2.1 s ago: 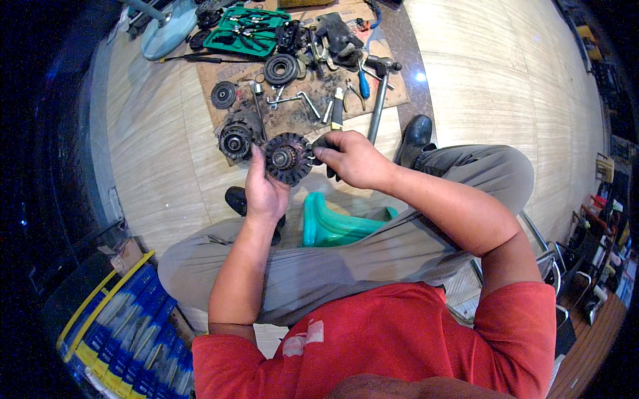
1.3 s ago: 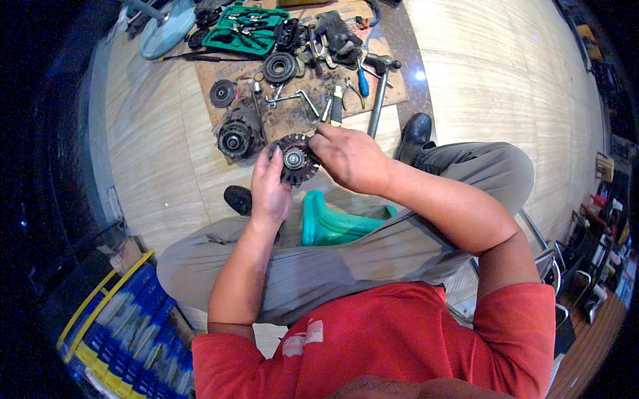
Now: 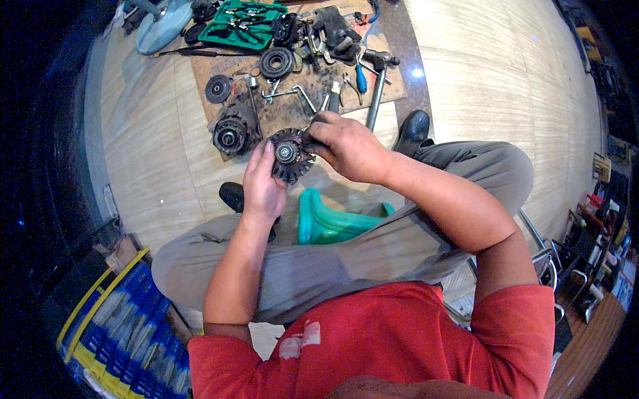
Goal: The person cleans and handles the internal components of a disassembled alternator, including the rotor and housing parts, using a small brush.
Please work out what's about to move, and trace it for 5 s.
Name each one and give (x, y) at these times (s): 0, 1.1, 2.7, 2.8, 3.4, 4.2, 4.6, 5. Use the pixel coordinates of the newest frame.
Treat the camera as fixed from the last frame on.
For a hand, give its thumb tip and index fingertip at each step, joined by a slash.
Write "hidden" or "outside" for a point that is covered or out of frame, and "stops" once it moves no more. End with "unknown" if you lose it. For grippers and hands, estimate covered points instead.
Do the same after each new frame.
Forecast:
right hand: (314, 151)/(314, 140) (314, 136)/(314, 140) (317, 135)/(316, 138) (317, 135)/(316, 139) (315, 137)/(315, 142) (315, 140)/(313, 140) (317, 142)/(319, 132) (318, 148)/(328, 138)

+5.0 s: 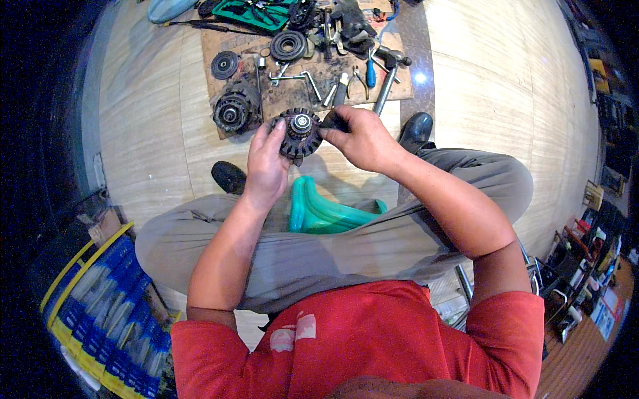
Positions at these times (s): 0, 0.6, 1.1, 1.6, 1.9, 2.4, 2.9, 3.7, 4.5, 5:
dark finned alternator rotor: (300, 133) (299, 135) (300, 135) (300, 135) (299, 134) (298, 133) (305, 130) (298, 126) (269, 122) (260, 126)
needle-nose pliers: (357, 80) (357, 80) (357, 80) (357, 80) (357, 80) (357, 80) (357, 80) (357, 80) (357, 80) (346, 88)
left hand: (279, 122)/(291, 112) (282, 123)/(292, 114) (284, 125)/(295, 118) (282, 124)/(293, 117) (281, 124)/(293, 118) (277, 119)/(293, 116) (291, 129)/(301, 114) (297, 144)/(285, 109) (231, 112)/(265, 95) (219, 110)/(263, 97)
right hand: (325, 134)/(335, 126) (317, 143)/(334, 131) (320, 141)/(327, 131) (321, 139)/(331, 135) (321, 138)/(331, 135) (326, 126)/(333, 124) (323, 123)/(319, 118) (324, 124)/(312, 115) (376, 102)/(379, 100) (358, 87)/(361, 86)

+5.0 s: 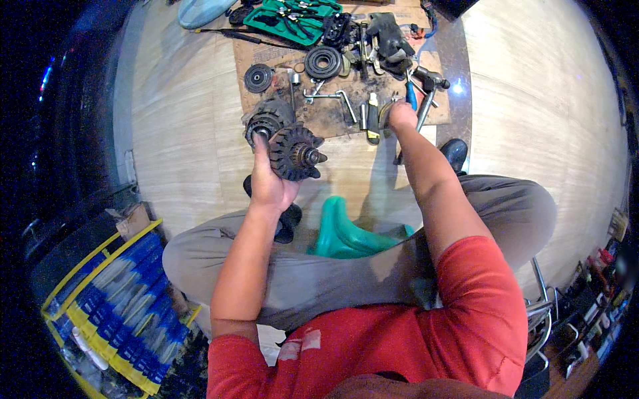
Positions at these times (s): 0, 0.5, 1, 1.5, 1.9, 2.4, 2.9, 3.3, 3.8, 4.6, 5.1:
dark finned alternator rotor: (295, 153) (293, 151) (306, 165) (321, 161) (327, 169) (335, 172) (342, 179) (341, 184) (341, 186) (332, 186) (334, 187)
needle-nose pliers: (386, 110) (418, 80) (463, 164) (376, 234) (391, 230) (384, 252) (375, 248) (363, 251) (361, 244) (347, 233) (355, 240)
left hand: (252, 133)/(299, 121) (247, 128)/(297, 116) (262, 132)/(316, 125) (286, 129)/(327, 131) (294, 130)/(338, 138) (306, 137)/(340, 142) (323, 143)/(349, 156) (334, 151)/(353, 167) (337, 147)/(354, 171) (320, 139)/(348, 163) (322, 140)/(348, 165)
right hand: (399, 107)/(402, 105) (407, 69)/(404, 53) (484, 80)/(417, 78) (406, 179)/(393, 156) (405, 176)/(393, 159) (402, 186)/(392, 171) (405, 191)/(393, 178) (397, 195)/(388, 186) (399, 191)/(395, 187) (391, 180)/(374, 176) (381, 187)/(379, 178)

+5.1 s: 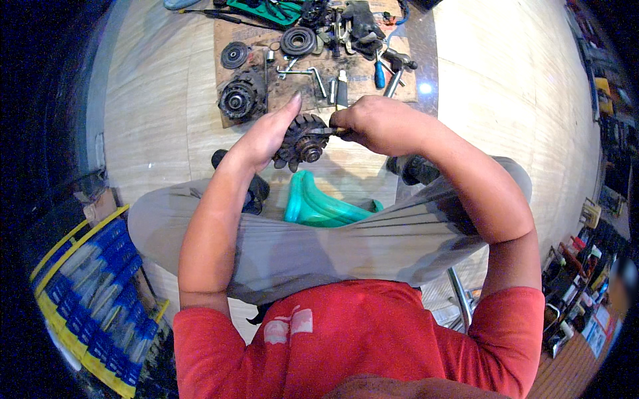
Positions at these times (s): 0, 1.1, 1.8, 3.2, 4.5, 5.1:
right hand: (350, 136)/(348, 129) (357, 127)/(353, 122) (349, 132)/(350, 127) (341, 125)/(345, 120) (345, 132)/(344, 122) (348, 133)/(347, 125)

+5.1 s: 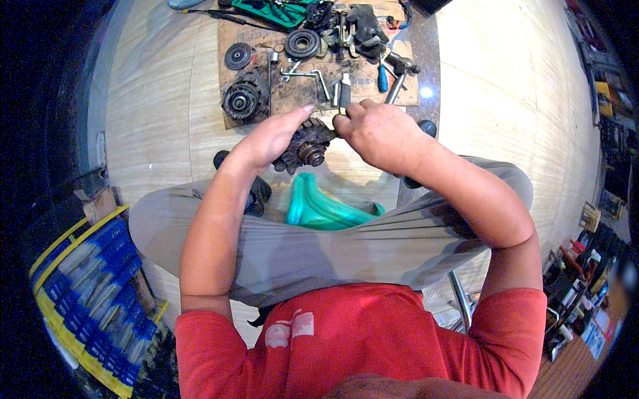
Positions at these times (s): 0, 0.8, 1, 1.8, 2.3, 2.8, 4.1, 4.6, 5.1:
dark finned alternator rotor: (306, 145) (306, 143) (306, 143) (298, 140) (303, 133) (300, 134) (305, 136) (305, 139) (311, 170)
needle-nose pliers: (335, 134) (343, 134) (342, 135) (350, 140) (352, 127) (344, 131) (341, 131) (364, 121) (390, 89)
left hand: (307, 104)/(321, 129) (306, 104)/(320, 126) (306, 104)/(319, 128) (297, 103)/(315, 122) (296, 96)/(315, 110) (295, 98)/(313, 110) (300, 99)/(317, 115) (304, 105)/(319, 122) (319, 148)/(325, 159)
right hand: (353, 135)/(352, 128) (355, 137)/(354, 130) (356, 140)/(355, 133) (360, 133)/(364, 127) (357, 130)/(361, 123) (350, 139)/(360, 131) (346, 140)/(359, 131) (366, 132)/(379, 125) (376, 96)/(383, 88)

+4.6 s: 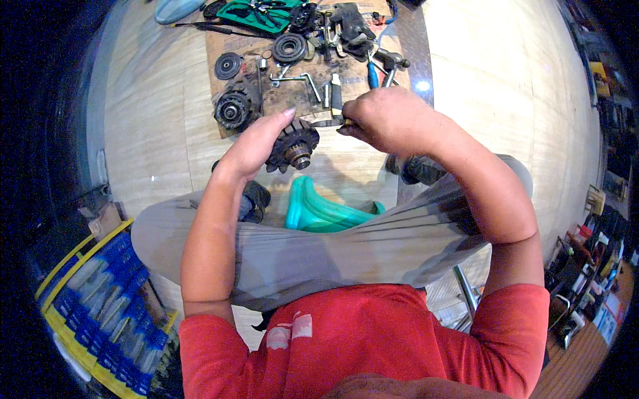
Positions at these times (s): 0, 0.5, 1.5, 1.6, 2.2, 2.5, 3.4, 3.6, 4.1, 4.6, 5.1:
dark finned alternator rotor: (294, 145) (300, 174) (271, 115) (277, 108) (293, 105) (294, 94) (286, 127) (263, 113) (270, 119) (287, 133) (275, 121)
needle-nose pliers: (338, 123) (359, 88) (354, 63) stops
left hand: (289, 111)/(306, 126) (306, 152)/(314, 162) (241, 96)/(276, 92) (243, 94)/(277, 88) (264, 100)/(285, 86) (245, 98)/(282, 84) (255, 114)/(285, 102) (249, 120)/(258, 87) (258, 123)/(255, 89) (267, 118)/(274, 96) (253, 106)/(264, 93)
right hand: (352, 132)/(365, 124) (361, 95)/(368, 86) (350, 50)/(368, 43) (336, 46)/(351, 43) (298, 129)/(299, 87) (315, 92)/(298, 84) (310, 143)/(290, 81) (304, 132)/(293, 74) (300, 140)/(296, 132) (313, 116)/(311, 113) (312, 111)/(315, 108)

